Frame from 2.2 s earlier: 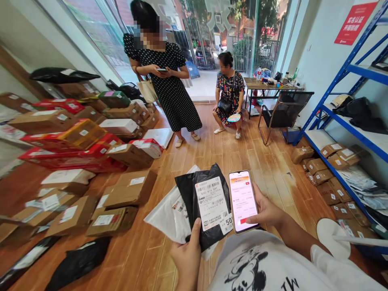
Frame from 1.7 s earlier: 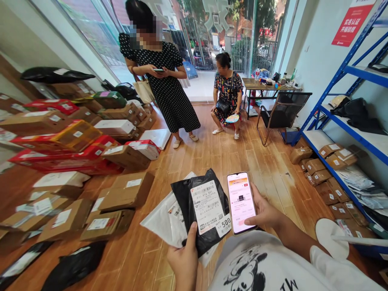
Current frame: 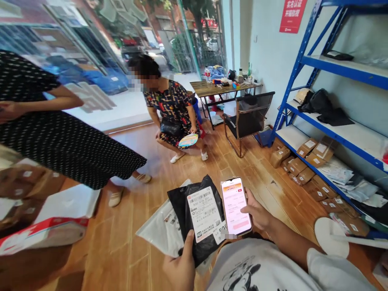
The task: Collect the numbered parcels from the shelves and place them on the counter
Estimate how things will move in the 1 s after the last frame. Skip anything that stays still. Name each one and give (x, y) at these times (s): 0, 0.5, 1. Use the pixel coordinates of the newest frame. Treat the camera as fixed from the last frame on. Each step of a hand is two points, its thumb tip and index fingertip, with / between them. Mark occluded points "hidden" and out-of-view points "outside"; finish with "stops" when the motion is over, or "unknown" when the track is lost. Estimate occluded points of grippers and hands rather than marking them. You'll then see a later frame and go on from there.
smartphone: (236, 207) (281, 244) outside
bunch of black and white mailer parcels: (189, 220) (237, 195) (333, 283)
left hand: (192, 230)/(184, 234) (233, 201)/(225, 200) (329, 287)/(313, 265)
right hand: (239, 213)/(236, 192) (286, 241)/(286, 234) outside

